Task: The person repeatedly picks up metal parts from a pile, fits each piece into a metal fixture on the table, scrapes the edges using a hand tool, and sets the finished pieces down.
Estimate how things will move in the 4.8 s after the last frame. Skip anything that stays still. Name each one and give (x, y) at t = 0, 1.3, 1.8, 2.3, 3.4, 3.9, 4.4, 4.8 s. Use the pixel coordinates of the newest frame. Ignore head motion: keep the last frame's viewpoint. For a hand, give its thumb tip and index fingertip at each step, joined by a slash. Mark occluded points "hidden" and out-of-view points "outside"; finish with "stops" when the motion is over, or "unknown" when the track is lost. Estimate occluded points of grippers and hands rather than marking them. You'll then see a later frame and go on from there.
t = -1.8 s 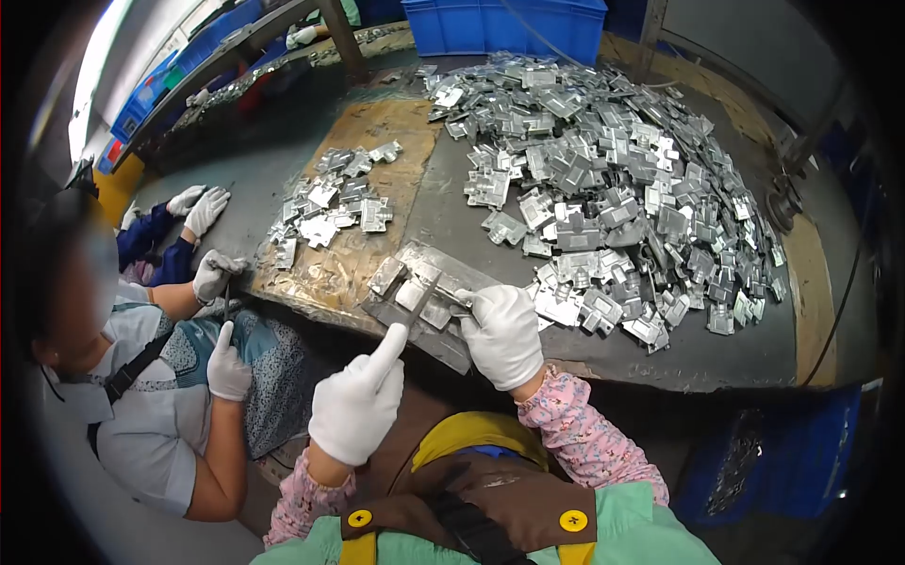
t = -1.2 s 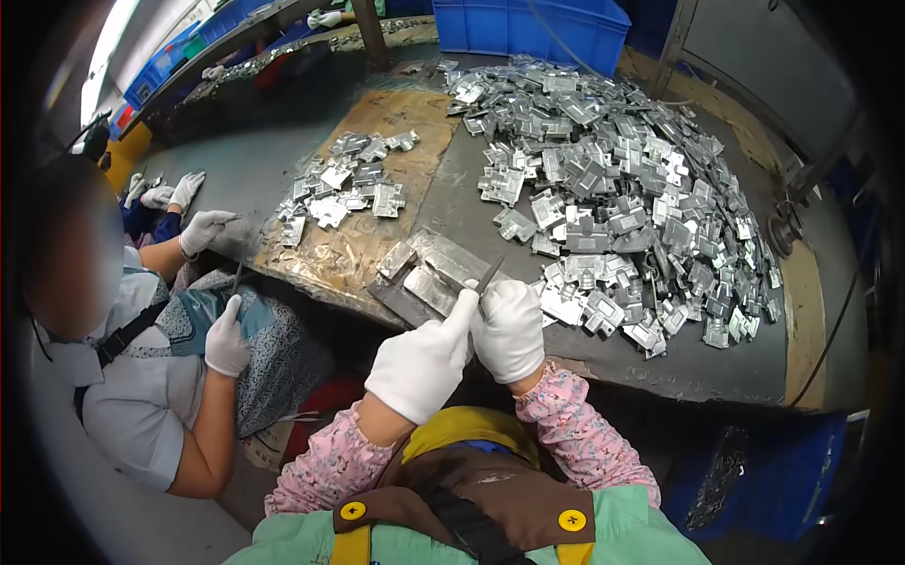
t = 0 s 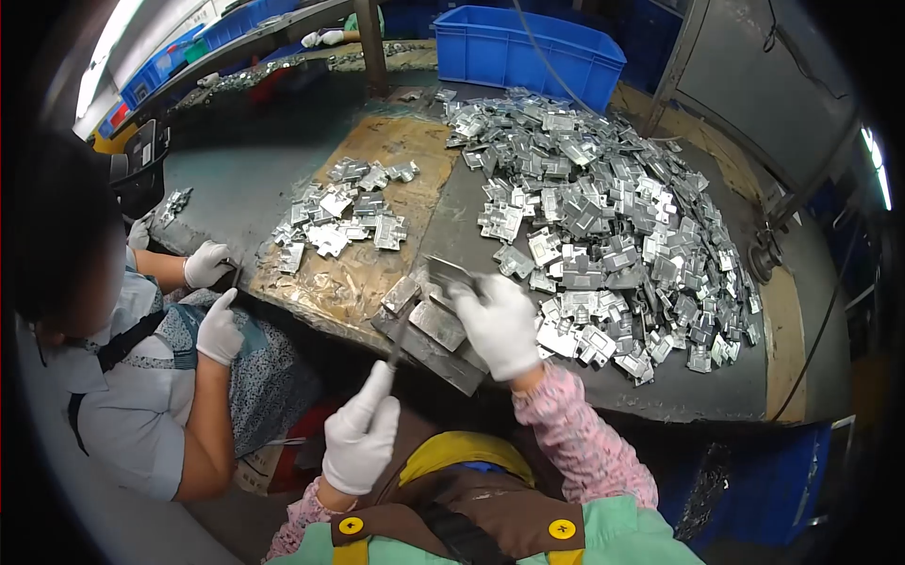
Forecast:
metal hand file: (399, 339) (426, 356) (437, 316) (454, 294) (468, 346) (461, 331) (485, 315) (496, 323)
flat metal part: (513, 261) (459, 314) stops
left hand: (390, 405)/(384, 364) (402, 410)/(402, 376) (410, 369)/(419, 330) (427, 341)/(438, 307) (433, 400)/(446, 361) (423, 379)/(440, 343) (455, 364)/(467, 327) (470, 377)/(480, 336)
right hand: (456, 290)/(467, 288) (473, 329)/(474, 310) (481, 344)/(477, 327) (479, 344)/(474, 326) (480, 346)/(485, 331) stops

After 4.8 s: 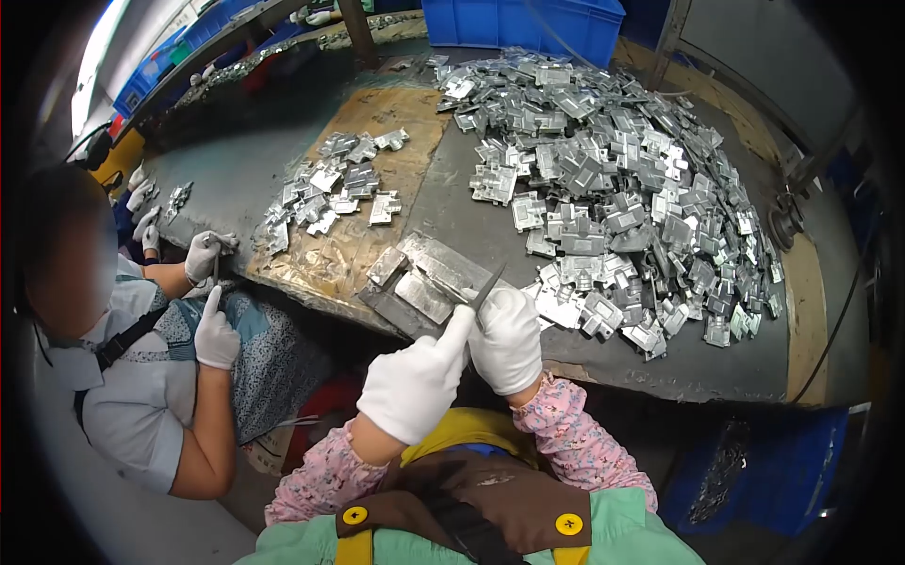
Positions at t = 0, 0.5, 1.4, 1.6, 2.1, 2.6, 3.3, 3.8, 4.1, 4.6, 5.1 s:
metal hand file: (484, 292) (460, 329) (459, 299) (353, 285) (373, 296) (398, 216) (342, 242) (389, 304) (408, 288) (413, 303) (431, 260)
flat metal part: (448, 288) (450, 292) (456, 286) (432, 236) hidden hidden hidden hidden hidden hidden hidden
flat metal part: hidden hidden hidden hidden (502, 168) (489, 204) (479, 204) (458, 295) (457, 293) (452, 292) (448, 291)
flat metal part: (493, 184) (493, 184) (493, 184) (493, 184) (484, 181) (470, 200) (469, 210) stops
left hand: (457, 352)/(465, 307) (423, 392)/(436, 350) (438, 361)/(444, 322) (359, 356)/(345, 318) (367, 356)/(356, 318) (378, 239)/(386, 225) (337, 257)/(345, 246) (380, 365)/(370, 322) (380, 358)/(381, 316) (382, 364)/(384, 323) (404, 321)/(411, 279)
right hand: (466, 317)/(471, 305) (465, 317)/(465, 300) (470, 302)/(477, 292) (429, 251)/(447, 249) (483, 196)/(498, 161) (498, 218)/(487, 193) (465, 209)/(474, 195) (467, 314)/(474, 303) (463, 315)/(468, 295) (463, 309)/(466, 299) (463, 307)/(461, 296)

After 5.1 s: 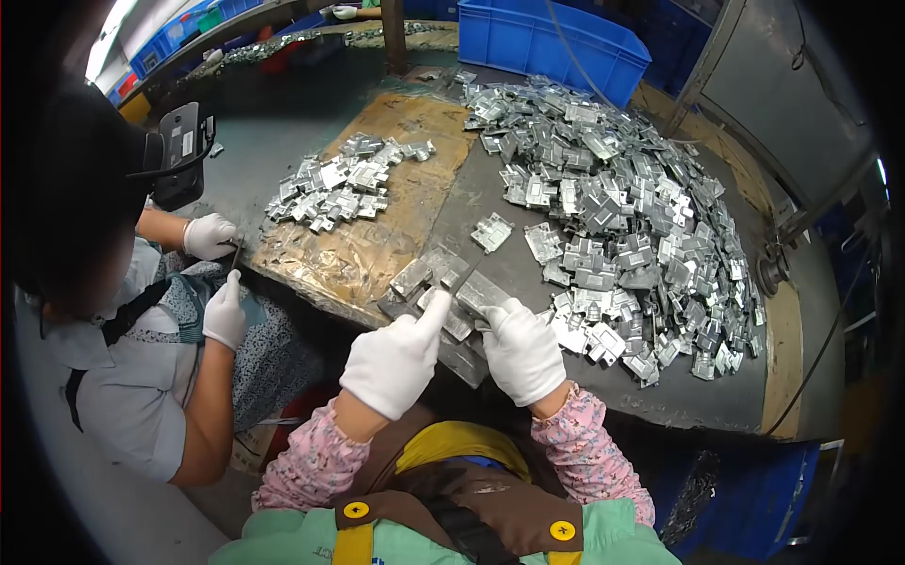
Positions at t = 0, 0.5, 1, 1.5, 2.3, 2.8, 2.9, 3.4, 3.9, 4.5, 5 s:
metal hand file: (462, 278) (449, 305) (444, 303) (453, 314) (476, 334) (475, 291) (491, 307) (492, 330) (502, 330) (491, 334) (389, 306)
flat metal part: (471, 309) (470, 308) (470, 307) (474, 311) (475, 311) (473, 309) (474, 313) (474, 312) (472, 312) (473, 312) (448, 246)
left hand: (429, 334)/(441, 294) (416, 357)/(432, 319) (409, 358)/(423, 321) (409, 365)/(423, 329) (433, 389)/(451, 350) (440, 331)/(455, 303) (449, 349)/(466, 313) (456, 387)/(470, 345) (461, 389)/(478, 347) (454, 390)/(468, 351) (377, 370)/(373, 331)
right hand: (484, 326)/(483, 315) (488, 329)/(484, 316) (487, 326)/(482, 314) (487, 332)/(493, 312) (486, 333)/(493, 319) (483, 335)/(484, 316) (483, 332)/(491, 323) (488, 330)/(498, 333) (486, 334)/(488, 320) (486, 333)/(487, 315) (450, 261)/(459, 271)

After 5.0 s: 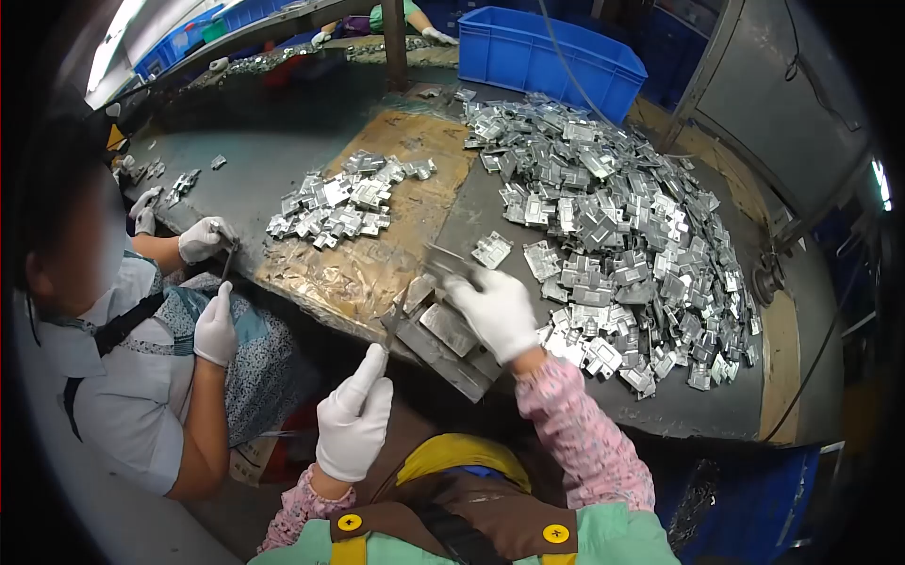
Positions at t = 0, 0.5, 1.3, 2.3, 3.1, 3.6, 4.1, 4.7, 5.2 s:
metal hand file: (393, 322) (422, 338) (435, 361) (439, 318) (459, 307) (449, 300) (467, 305) (480, 347) (483, 324)
flat metal part: (491, 250) (489, 237) (473, 322) (468, 319) (464, 318) (463, 318) (478, 326) stops
left hand: (381, 385)/(378, 347) (396, 395)/(399, 360) (405, 416)/(411, 383) (413, 375)/(416, 333) (419, 361)/(433, 321) (425, 347)/(436, 311) (434, 351)/(447, 316) (433, 400)/(450, 363) (441, 378)/(457, 338)
right hand: (452, 279)/(461, 288) (486, 254)/(490, 232) (492, 337)/(481, 318) (485, 329)/(485, 326) (475, 334)/(473, 325) (475, 331)/(472, 322) (479, 334)/(488, 316) (488, 349)/(494, 337) (485, 352)/(488, 334)

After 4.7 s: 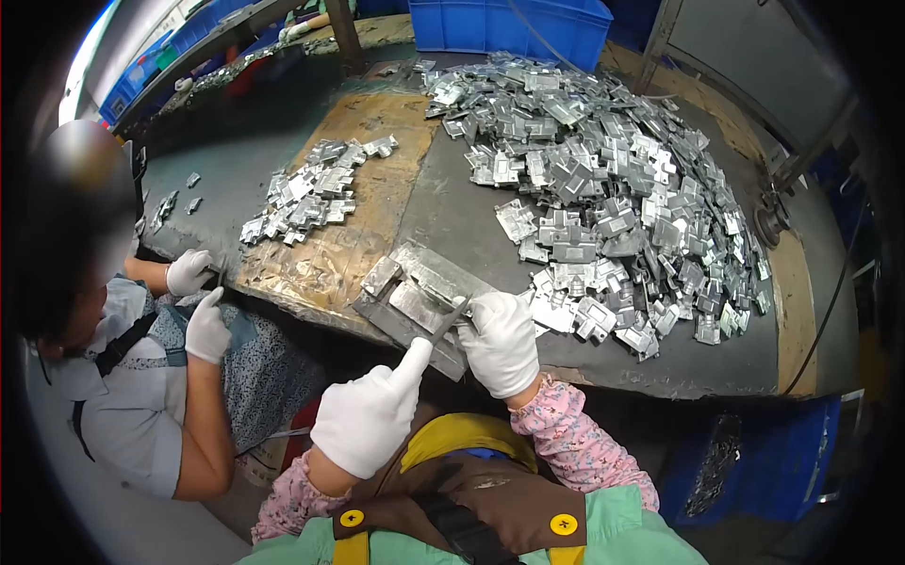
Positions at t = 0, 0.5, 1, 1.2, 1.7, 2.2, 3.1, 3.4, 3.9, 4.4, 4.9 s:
metal hand file: (448, 322) (450, 297) (447, 289) (450, 305) (481, 298) (455, 336) (483, 298) (351, 330) (399, 329) (388, 327) (395, 309)
flat metal part: (445, 301) (442, 301) (448, 300) (447, 301) (444, 296) (441, 300) (446, 302) (416, 253) hidden hidden hidden
flat metal part: (516, 220) (516, 220) (516, 220) (516, 220) (516, 220) (516, 220) (516, 220) (516, 220) (511, 215) (459, 275) (436, 299)
left hand: (406, 383)/(418, 343) (412, 359)/(423, 315) (412, 338)/(424, 301) (411, 365)/(427, 323) (444, 363)/(456, 317) (417, 395)/(431, 352) (457, 358)/(463, 319) (357, 386)/(344, 344) (385, 387)/(376, 349) (387, 401)/(371, 359) (375, 383)/(371, 341)
right hand: (463, 323)/(467, 308) (461, 326)/(461, 306) (462, 326)/(459, 304) (461, 326)/(459, 304) (457, 324)/(467, 319) (458, 330)/(460, 312) (461, 324)/(464, 311) (415, 275)/(425, 265) (511, 248)/(518, 218) (473, 284)/(472, 272) (461, 313)/(454, 300)

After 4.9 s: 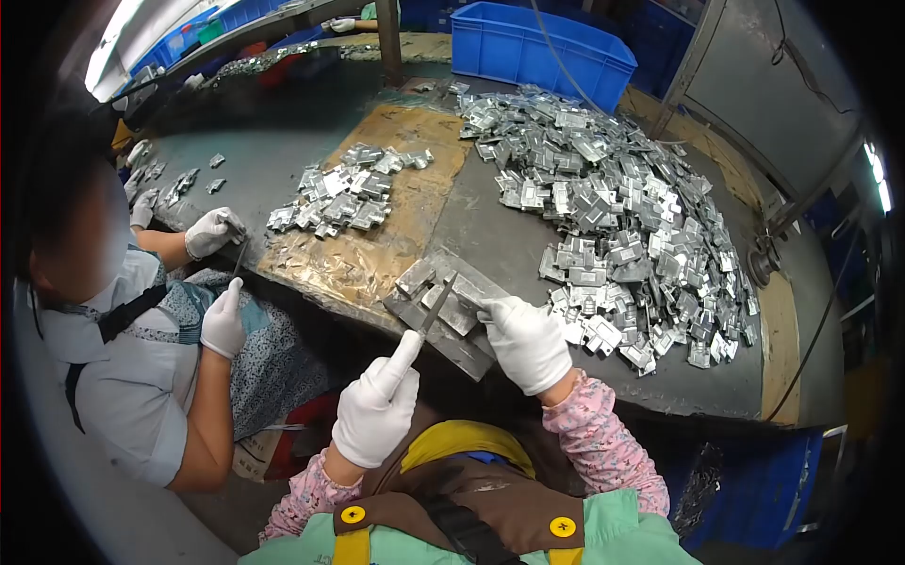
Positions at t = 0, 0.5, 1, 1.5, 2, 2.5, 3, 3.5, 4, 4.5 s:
metal hand file: (437, 307) (461, 277) (460, 289) (468, 319) (474, 281) (495, 293) (494, 325) (474, 310) (500, 317) (485, 348)
left hand: (406, 375)/(413, 332) (431, 325)/(442, 288) (424, 345)/(440, 308) (422, 376)/(441, 335) (439, 336)/(453, 300) (457, 348)/(474, 308) (454, 381)/(472, 340) (435, 374)/(448, 336) (456, 374)/(473, 334) (447, 402)/(462, 364)
right hand: (490, 318)/(486, 305) (487, 320)/(481, 307) (487, 319)/(482, 307) (489, 329)/(492, 313) (483, 331)/(489, 312) (484, 330)/(490, 314) (489, 333)/(489, 321) (484, 331)/(488, 312) (484, 336)/(487, 316) (487, 329)/(485, 309)

